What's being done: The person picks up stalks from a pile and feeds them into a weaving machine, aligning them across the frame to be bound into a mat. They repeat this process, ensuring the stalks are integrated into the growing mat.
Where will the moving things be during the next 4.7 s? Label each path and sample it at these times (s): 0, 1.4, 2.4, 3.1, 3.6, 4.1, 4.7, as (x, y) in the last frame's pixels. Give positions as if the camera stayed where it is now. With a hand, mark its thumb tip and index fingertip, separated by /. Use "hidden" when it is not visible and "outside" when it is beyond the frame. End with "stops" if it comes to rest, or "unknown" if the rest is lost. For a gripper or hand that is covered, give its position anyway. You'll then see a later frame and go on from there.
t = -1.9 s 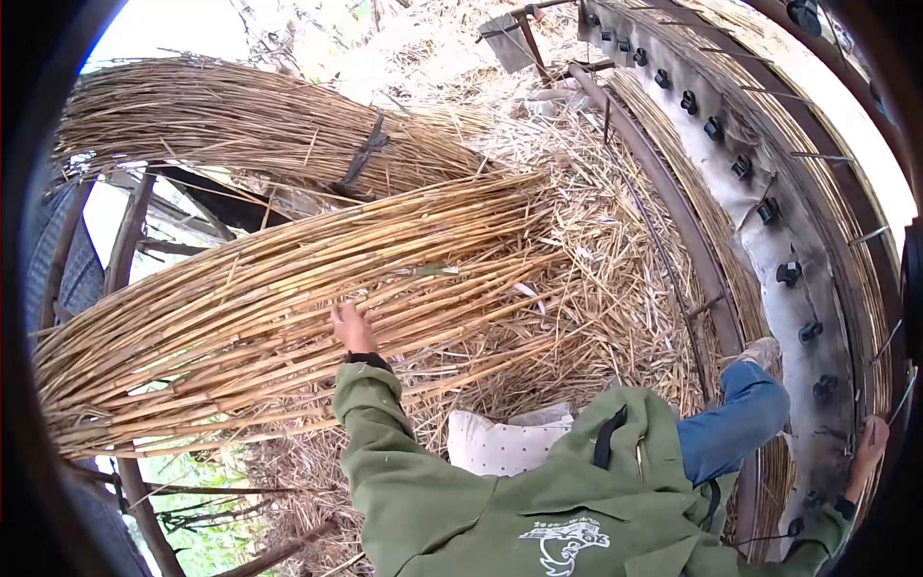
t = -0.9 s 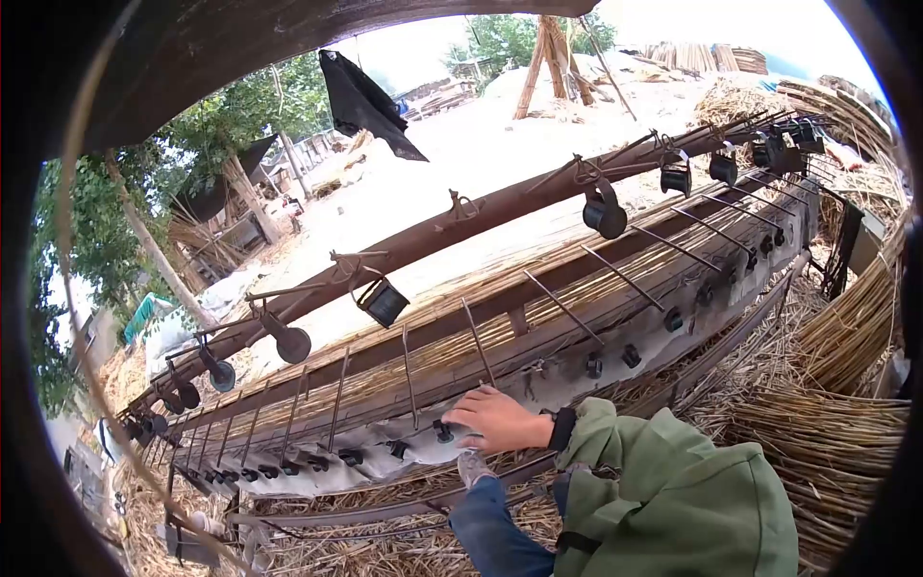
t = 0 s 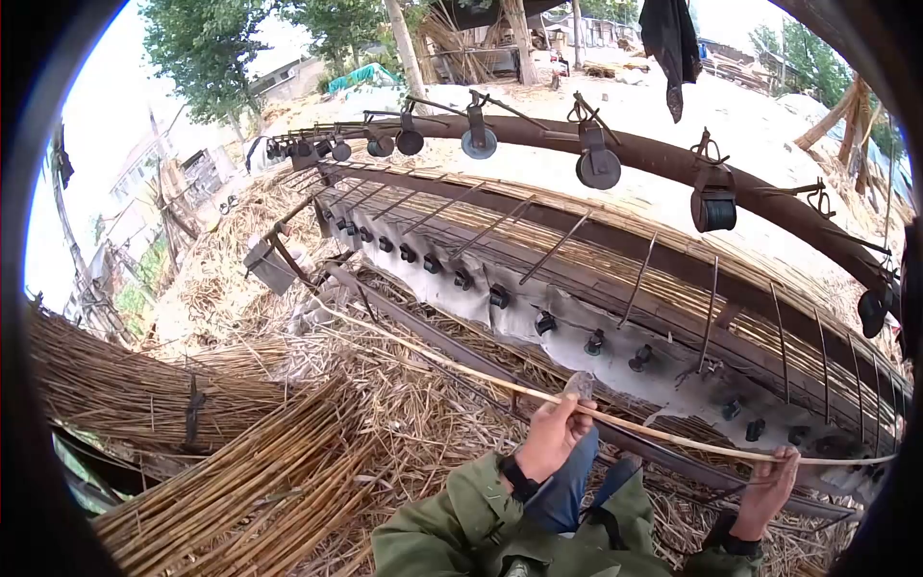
single long reed stalk: (613, 421) (791, 331) (774, 291) (771, 327) (759, 331) (626, 306) (739, 327)
left hand: (567, 393)/(578, 399) (671, 268)/(673, 274) (629, 472)/(640, 461) (631, 473)/(637, 462) (628, 470)/(634, 459) (614, 469)/(618, 458) (618, 470)/(621, 462)
right hand: (798, 456)/(789, 455) (779, 503)/(765, 494) (777, 311)/(779, 297) (777, 351)/(773, 351) (788, 353)/(786, 357) (779, 412)/(782, 411) (785, 363)/(784, 361)

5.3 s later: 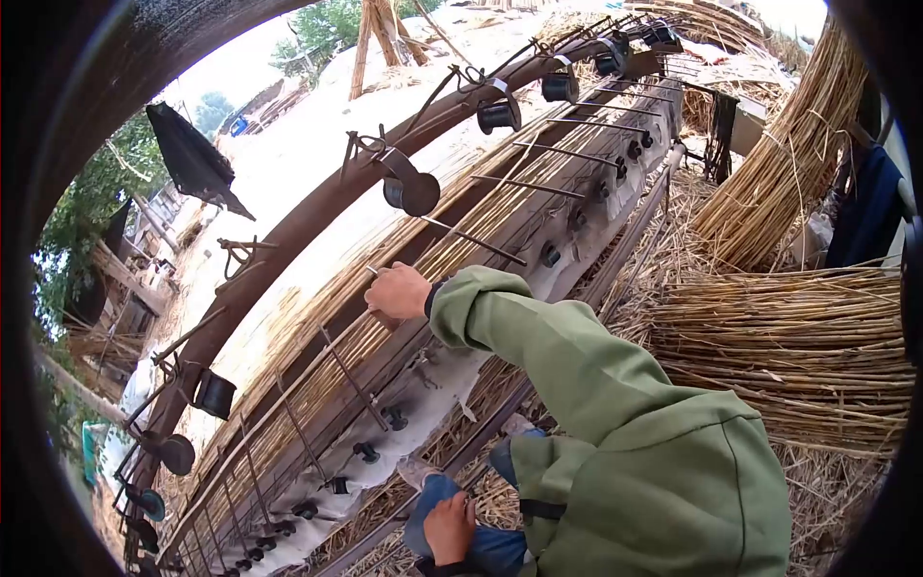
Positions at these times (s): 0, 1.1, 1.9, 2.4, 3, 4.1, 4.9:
left hand: (473, 504)/(464, 499) (456, 497)/(452, 492) (423, 512)/(413, 505) (427, 519)/(421, 517) (445, 499)/(433, 497) stops
right hand: (378, 309)/(380, 304) (474, 447)/(463, 421) (462, 484)/(456, 483) (499, 476)/(493, 471) (807, 327)/(810, 333) (808, 313)/(804, 320) (814, 300)/(813, 308)

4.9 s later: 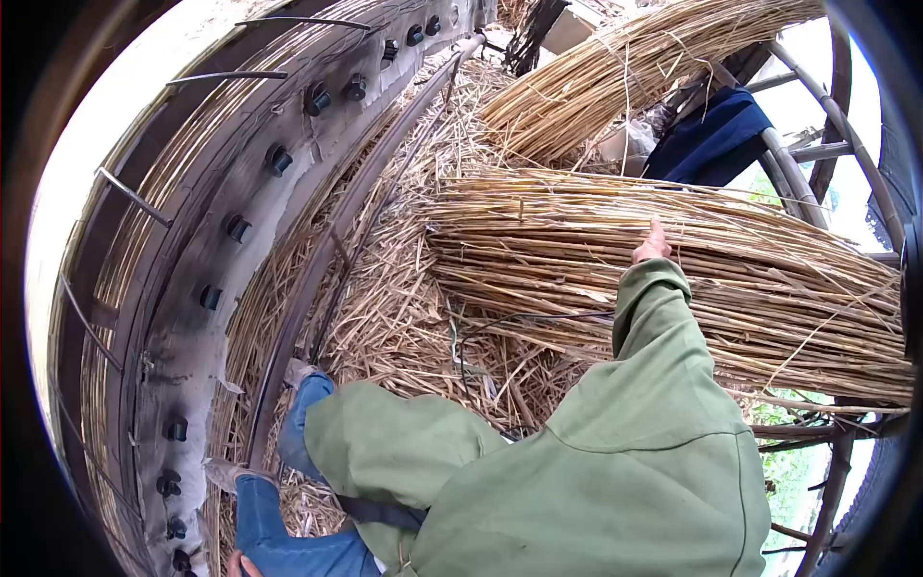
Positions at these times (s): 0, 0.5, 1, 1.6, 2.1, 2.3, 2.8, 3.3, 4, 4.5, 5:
bunch of reed stalks: hidden hidden hidden (649, 223) (719, 200) (675, 143) (717, 130) (179, 430) (273, 518) (308, 483) outside
thin reed stalks with leafy tips: hidden hidden hidden hidden hidden hidden hidden hidden (704, 261) (745, 292) hidden
left hand: (243, 556)/(235, 554) (242, 560)/(236, 554) (240, 558)/(233, 553) (240, 561)/(236, 557) (240, 562)/(235, 557) (241, 562)/(236, 557) (244, 572)/(237, 566) outside/(181, 555) (230, 567)/(230, 555) (254, 567)/(261, 556) outside/(219, 552)
right hand: (650, 216)/(647, 224) (675, 219)/(670, 218) (664, 216)/(660, 221) (656, 195)/(647, 203) (748, 182)/(732, 193) (665, 109)/(639, 132) (677, 100)/(662, 110) (216, 414)/(221, 398) (559, 265)/(555, 270) (668, 232)/(668, 243) (269, 330)/(295, 325)

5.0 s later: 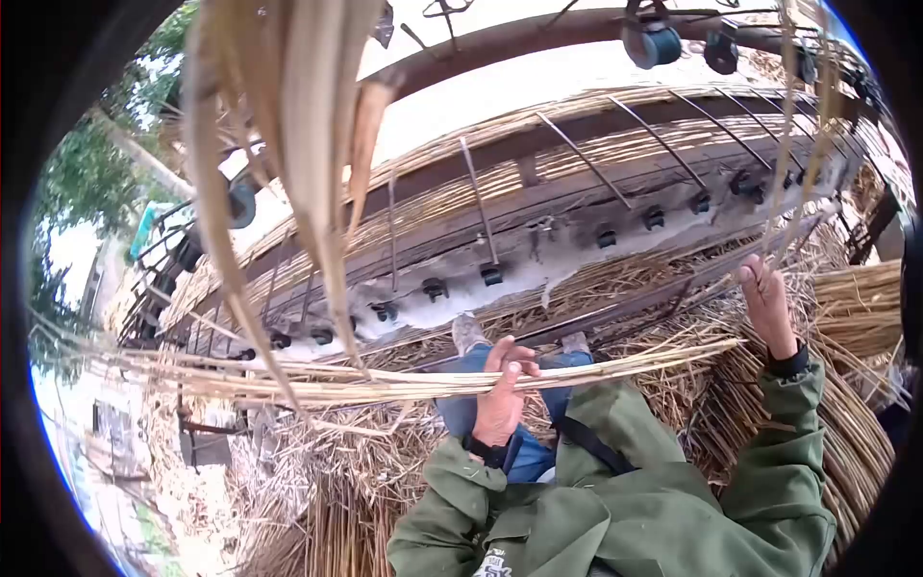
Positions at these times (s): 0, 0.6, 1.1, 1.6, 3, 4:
bunch of reed stalks: (447, 384) (266, 447) (276, 467) (283, 403) (304, 435) (362, 429)
thin reed stalks with leafy tips: (790, 115) (203, 192) (210, 316) outside hidden hidden
left hand: (516, 367)/(513, 340) (284, 444)/(309, 448) (209, 520)/(213, 508) outside (404, 420)/(406, 406) (409, 410)/(415, 406)
right hand: (742, 274)/(743, 286) (489, 450)/(461, 402) (489, 452)/(487, 427) (475, 414)/(481, 388) (460, 433)/(461, 406) (521, 329)/(505, 323)

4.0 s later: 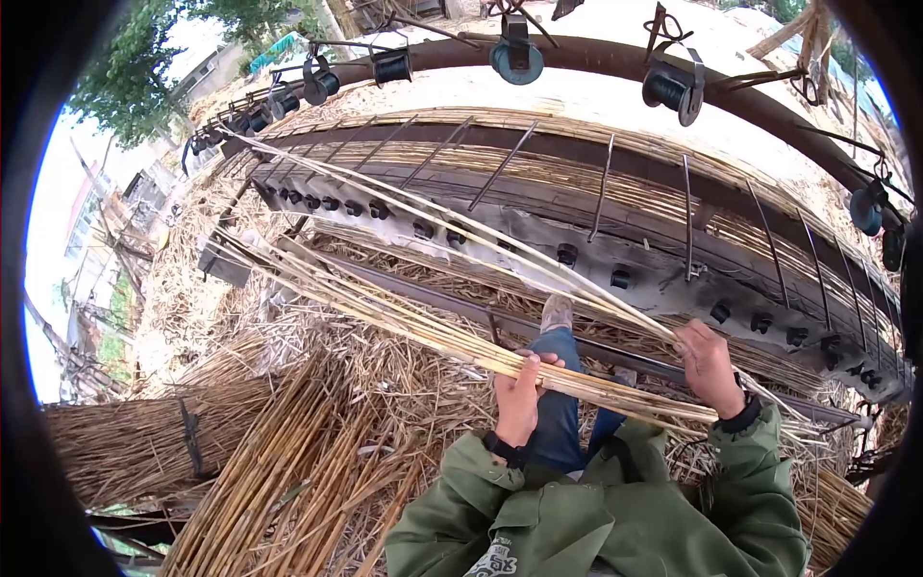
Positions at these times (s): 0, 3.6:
bunch of reed stalks: (469, 348) (665, 451)
few pale reed stalks: (505, 248) (845, 273)
left hand: (533, 357)/(539, 356) (572, 387)/(563, 366)

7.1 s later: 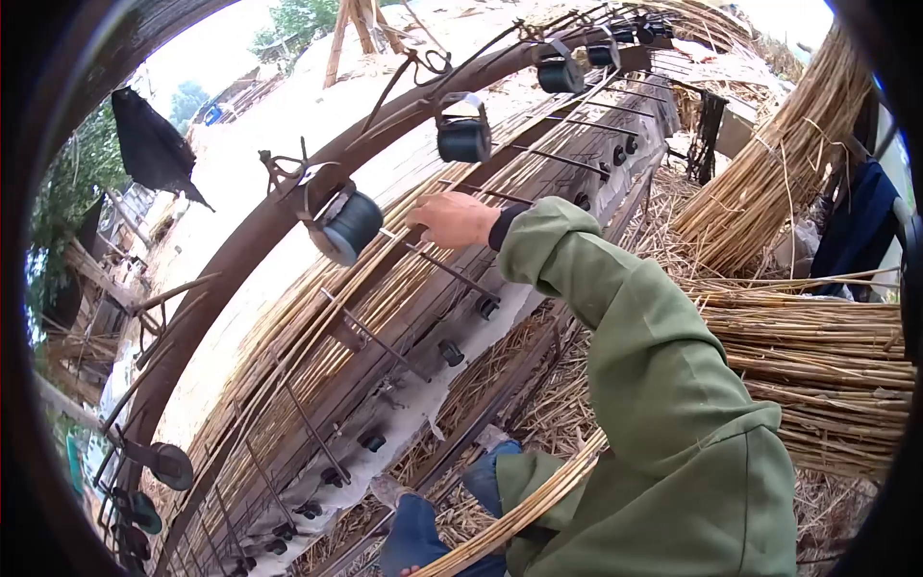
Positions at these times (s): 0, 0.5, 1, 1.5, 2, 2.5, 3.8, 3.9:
bunch of reed stalks: (498, 534) outside outside outside outside outside outside outside
single long reed stalk: (389, 245) (255, 414) (239, 460) (233, 435) (222, 472) (238, 451) (239, 473) (239, 473)
left hand: outside/(398, 576) outside outside outside outside outside outside outside
right hand: (425, 234)/(418, 223) (353, 377)/(331, 366) (299, 412)/(287, 413) (278, 404)/(255, 384) (255, 432)/(253, 435) (271, 420)/(258, 415) (418, 576)/(417, 573) (406, 570)/(401, 566)

